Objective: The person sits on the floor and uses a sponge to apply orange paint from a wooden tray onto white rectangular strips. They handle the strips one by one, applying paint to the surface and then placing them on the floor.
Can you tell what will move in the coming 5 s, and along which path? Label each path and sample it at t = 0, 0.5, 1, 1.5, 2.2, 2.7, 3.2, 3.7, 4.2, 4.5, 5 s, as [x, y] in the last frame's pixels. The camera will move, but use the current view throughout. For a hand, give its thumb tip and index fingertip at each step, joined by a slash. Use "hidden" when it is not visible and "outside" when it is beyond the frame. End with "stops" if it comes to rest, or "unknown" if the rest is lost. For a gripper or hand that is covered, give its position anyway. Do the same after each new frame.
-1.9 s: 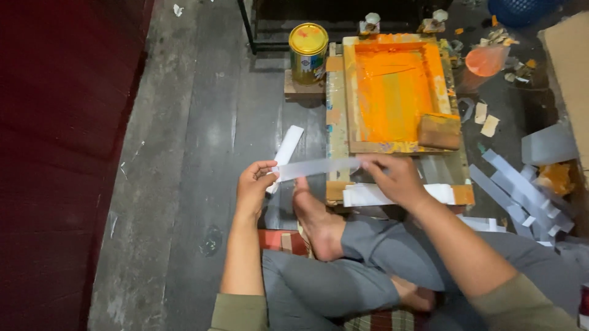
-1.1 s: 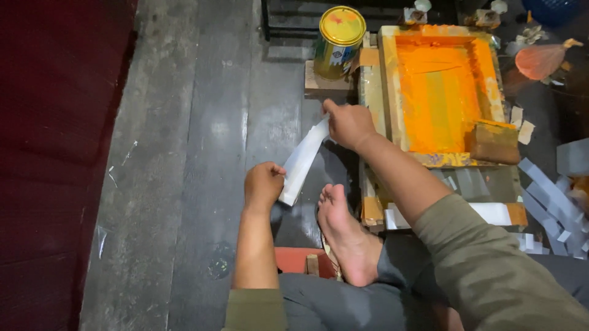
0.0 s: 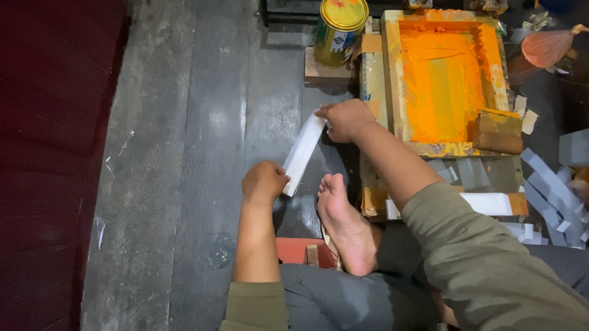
left hand: [285, 179]/[283, 178] [292, 182]/[277, 173] [295, 191]/[280, 169] [289, 186]/[281, 165] [292, 183]/[286, 167] stops
right hand: [331, 132]/[318, 115] [334, 135]/[317, 110] [339, 135]/[316, 110] [335, 138]/[315, 112] [332, 139]/[315, 115] [331, 141]/[315, 115] [332, 142]/[316, 117] [329, 141]/[316, 117] [321, 129]/[317, 113] [319, 128]/[319, 115] [337, 141]/[315, 114]

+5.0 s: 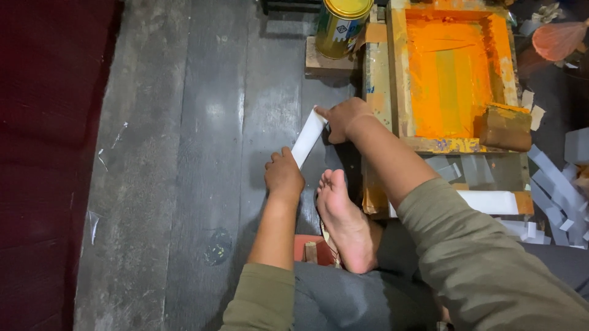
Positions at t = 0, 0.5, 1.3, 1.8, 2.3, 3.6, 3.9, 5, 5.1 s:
left hand: [293, 177]/[287, 159] [293, 176]/[287, 158] [291, 180]/[284, 162] [291, 180]/[281, 159] [292, 177]/[283, 158] [280, 174]/[274, 162] [282, 176]/[274, 161] [288, 164]/[275, 154] [290, 157]/[271, 143]
right hand: [338, 136]/[316, 108] [336, 138]/[314, 111] [335, 145]/[318, 114] [327, 134]/[326, 113] [322, 125]/[325, 114] [322, 125]/[327, 116] [322, 124]/[327, 115] [316, 135]/[315, 103] [318, 142]/[315, 109]

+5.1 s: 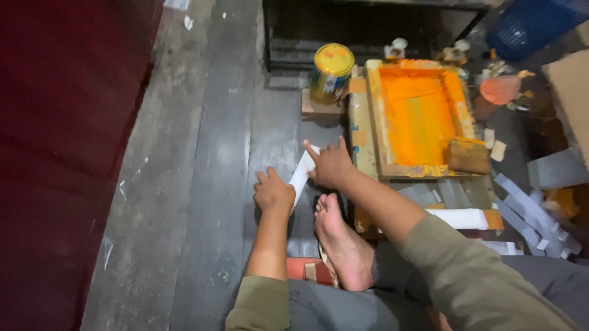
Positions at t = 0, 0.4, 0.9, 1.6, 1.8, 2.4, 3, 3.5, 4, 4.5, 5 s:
left hand: [287, 185]/[270, 173] [305, 175]/[276, 153] [392, 240]/[378, 197] [405, 240]/[393, 206] [399, 235]/[393, 207] [405, 231]/[391, 206] [401, 228]/[393, 205] [400, 226]/[392, 205] [404, 227]/[395, 201] stops
right hand: [311, 171]/[307, 145] [393, 196]/[390, 167] [465, 230]/[470, 191] [445, 236]/[440, 204] [450, 234]/[441, 207] [450, 233]/[444, 211] [445, 232]/[440, 209] [438, 232]/[437, 209] [437, 229]/[432, 205] stops

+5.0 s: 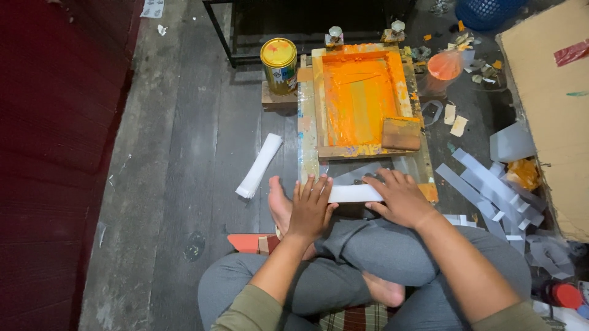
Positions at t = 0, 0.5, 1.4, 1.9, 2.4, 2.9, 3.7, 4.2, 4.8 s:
translucent white strip: hidden hidden [358, 194] [359, 193] [359, 192] [358, 191] [362, 188] [362, 182] [366, 176]
left hand: [338, 204]/[331, 180] [337, 203]/[335, 185] [340, 206]/[341, 190] [341, 206]/[340, 190] [338, 204]/[335, 187] [335, 203]/[324, 181] [324, 189]/[312, 170] [317, 187]/[308, 171] [320, 183]/[315, 175]
right hand: [367, 204]/[365, 181] [367, 203]/[367, 182] [364, 211]/[367, 184] [366, 202]/[372, 187] [373, 199]/[380, 184] [374, 195]/[382, 182] [376, 193]/[385, 178] [389, 185]/[394, 168] [387, 197]/[374, 186]

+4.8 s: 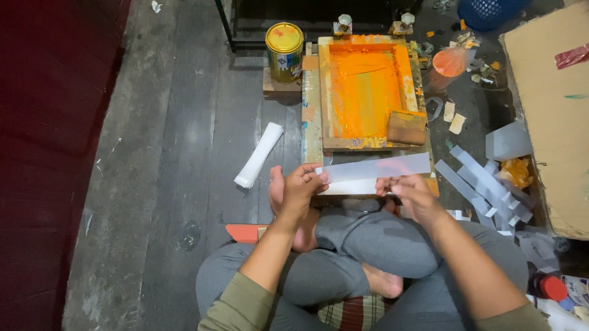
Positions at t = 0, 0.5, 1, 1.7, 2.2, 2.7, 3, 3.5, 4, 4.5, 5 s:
translucent white strip: [373, 168] [401, 205] [404, 206] [384, 193] [356, 182] [343, 176] [345, 172] [338, 176] [325, 193] [338, 167] [333, 156]
left hand: [326, 174]/[320, 166] [348, 199]/[343, 187] [353, 206]/[350, 194] [336, 190]/[334, 180] [306, 180]/[310, 172] [294, 172]/[293, 161] [294, 164]/[292, 155] [326, 174]/[323, 156] [364, 195]/[340, 192] [309, 160]/[311, 167] [296, 162]/[295, 157]
right hand: [394, 189]/[381, 179] [367, 200]/[366, 203] [359, 199]/[369, 211] [374, 185]/[375, 199] [381, 180]/[384, 197] [383, 175]/[384, 194] [385, 174]/[384, 194] [381, 179]/[380, 194] [366, 189]/[373, 203] [379, 174]/[383, 191] [386, 171]/[379, 163]

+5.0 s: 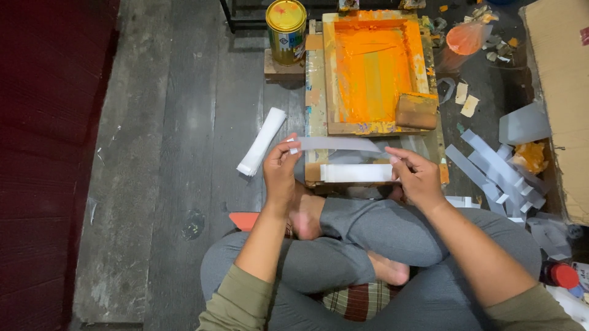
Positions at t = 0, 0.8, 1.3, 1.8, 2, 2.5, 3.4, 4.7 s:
translucent white strip: [339, 143] [345, 171] [345, 187] [348, 176] [363, 171] [364, 183] [394, 207] [413, 200]
left hand: [299, 150]/[298, 145] [326, 174]/[318, 174] [325, 179]/[317, 182] [307, 176]/[299, 177] [304, 182]/[305, 173] [310, 191]/[307, 181] [327, 208]/[319, 201] [342, 204]/[331, 197]
right hand: [394, 159]/[387, 151] [369, 184]/[372, 148] [365, 187]/[363, 168] [385, 177]/[381, 172] [399, 170]/[398, 164] [403, 177]/[398, 169] [449, 218]/[447, 198] [423, 206]/[418, 181]

